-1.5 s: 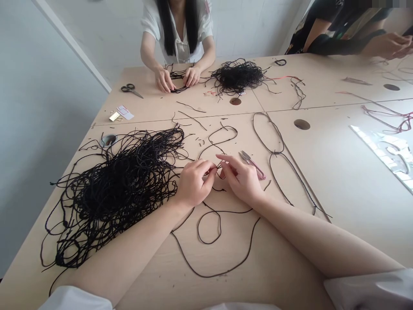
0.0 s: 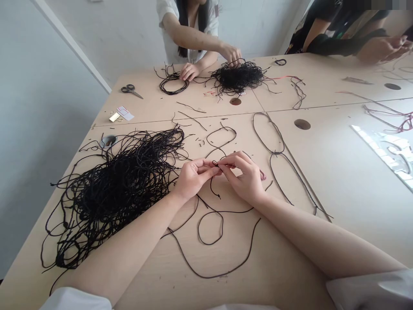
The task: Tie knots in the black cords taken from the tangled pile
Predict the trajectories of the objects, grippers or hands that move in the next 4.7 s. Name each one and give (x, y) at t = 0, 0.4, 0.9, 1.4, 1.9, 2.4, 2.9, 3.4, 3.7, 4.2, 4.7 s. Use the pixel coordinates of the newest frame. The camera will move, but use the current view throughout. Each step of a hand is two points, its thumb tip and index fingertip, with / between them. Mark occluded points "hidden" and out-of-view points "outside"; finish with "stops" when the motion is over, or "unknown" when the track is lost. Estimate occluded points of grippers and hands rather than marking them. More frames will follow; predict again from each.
black cord: (216, 164) (215, 165) (214, 166) (214, 164) (212, 163) (215, 164) (216, 165) (217, 165) (219, 169) (212, 175) (213, 164)
left hand: (220, 170)/(219, 167) (218, 166)/(220, 166) (215, 165)/(214, 169) (216, 164)/(216, 168) (212, 159)/(212, 166) (215, 162)/(215, 169) (219, 167)/(217, 173) (220, 170)/(218, 173) (221, 173)/(220, 174) (223, 181)/(222, 183) (213, 162)/(214, 164)
right hand: (225, 165)/(219, 166) (224, 165)/(218, 166) (222, 170)/(216, 168) (227, 158)/(227, 160) (220, 170)/(218, 174) (223, 168)/(218, 170) (222, 168)/(221, 169) (221, 169)/(216, 164) (226, 162)/(222, 163) (213, 190)/(208, 185) (222, 171)/(216, 171)

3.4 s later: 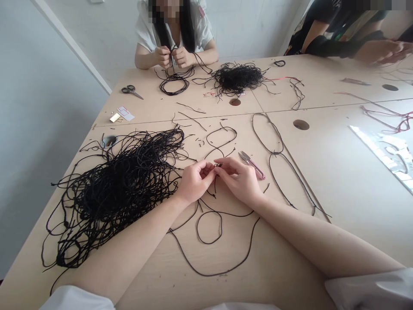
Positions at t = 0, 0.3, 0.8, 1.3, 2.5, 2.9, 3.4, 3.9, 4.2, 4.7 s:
black cord: (216, 165) (219, 168) (211, 175) (213, 164) stops
left hand: (219, 170)/(217, 173) (220, 173)/(220, 174) (222, 181)/(222, 183) (213, 162)/(214, 163) (218, 166)/(218, 166) (219, 167)/(218, 168) (213, 165)/(217, 169) (211, 167)/(214, 171) (211, 164)/(215, 168) (215, 166)/(217, 168)
right hand: (220, 169)/(215, 163) (226, 162)/(221, 163) (213, 190)/(208, 185) (221, 170)/(216, 171) (222, 166)/(222, 164) (221, 167)/(221, 169) (223, 166)/(218, 167) (224, 167)/(222, 167) (223, 165)/(221, 167) (220, 166)/(220, 168)

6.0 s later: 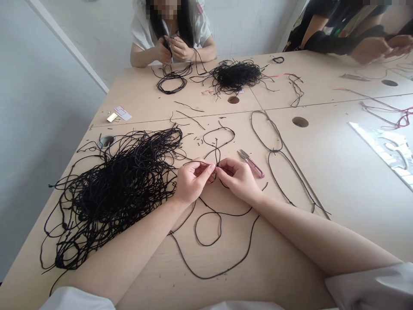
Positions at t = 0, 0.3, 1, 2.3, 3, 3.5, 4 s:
right hand: (217, 169)/(219, 176) (219, 167)/(218, 177) (218, 164)/(219, 170) (219, 163)/(219, 166) (219, 163)/(217, 164) (219, 165)/(220, 166) (219, 164)/(223, 162)

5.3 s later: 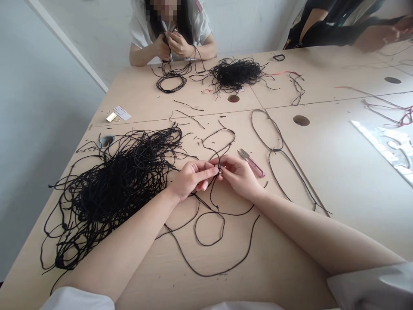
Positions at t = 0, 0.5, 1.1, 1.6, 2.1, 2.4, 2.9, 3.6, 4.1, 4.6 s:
black cord: (219, 167) (217, 166) (216, 162) (207, 159) (213, 161) (213, 162) stops
left hand: (218, 169)/(218, 175) (217, 167)/(215, 172) (216, 164)/(214, 167) (207, 155)/(206, 158) (212, 160)/(210, 162) (209, 160)/(207, 161) (206, 159)/(204, 161) (214, 162)/(214, 164) stops
right hand: (217, 166)/(211, 165) (224, 158)/(223, 157) (223, 158)/(218, 162) (221, 163)/(218, 158) (217, 163)/(213, 164) (219, 162)/(216, 163) (221, 163)/(221, 166) stops

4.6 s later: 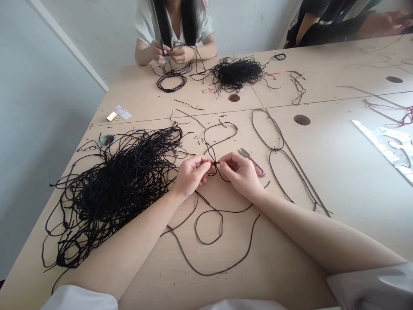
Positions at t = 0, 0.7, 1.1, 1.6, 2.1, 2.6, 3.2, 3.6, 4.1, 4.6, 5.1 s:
right hand: (221, 164)/(220, 167) (219, 166)/(217, 167) (221, 162)/(218, 168) (222, 161)/(220, 165) (221, 161)/(219, 161) (223, 160)/(222, 160) (220, 162)/(217, 163) (219, 168)/(217, 167) (216, 170)/(213, 168) (220, 169)/(211, 165) (225, 155)/(225, 156)

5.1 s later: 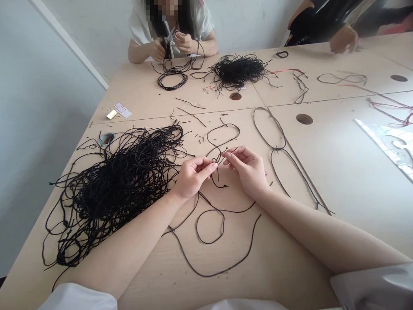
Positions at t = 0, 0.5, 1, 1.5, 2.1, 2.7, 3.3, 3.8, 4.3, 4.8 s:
left hand: (219, 165)/(217, 170) (218, 163)/(217, 169) (219, 165)/(219, 169) (219, 167)/(216, 171) (215, 168)/(214, 173) (217, 168)/(216, 170) (219, 171)/(221, 174) (215, 160)/(217, 165) (213, 158)/(215, 159) (215, 159)/(215, 159)
right hand: (226, 154)/(227, 155) (223, 159)/(219, 160) (221, 161)/(217, 163) (224, 160)/(225, 154) (220, 165)/(213, 164) (213, 170)/(211, 162) (221, 168)/(213, 167) (217, 167)/(219, 156) (227, 161)/(225, 162) (221, 161)/(217, 160)

